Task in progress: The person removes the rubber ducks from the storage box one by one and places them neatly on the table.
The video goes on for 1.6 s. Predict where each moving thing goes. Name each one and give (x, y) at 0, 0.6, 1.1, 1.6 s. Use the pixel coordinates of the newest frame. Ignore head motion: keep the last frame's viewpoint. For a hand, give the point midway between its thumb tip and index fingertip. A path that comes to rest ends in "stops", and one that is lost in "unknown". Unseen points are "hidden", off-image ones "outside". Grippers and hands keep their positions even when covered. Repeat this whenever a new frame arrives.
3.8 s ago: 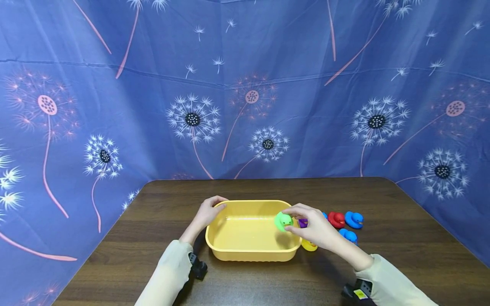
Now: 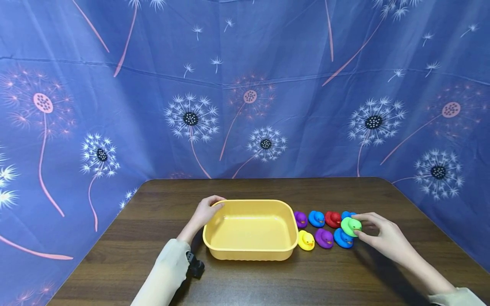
green rubber duck: (351, 226) (361, 232) (362, 236) hidden
right hand: (359, 227) (369, 232) (371, 237) unknown

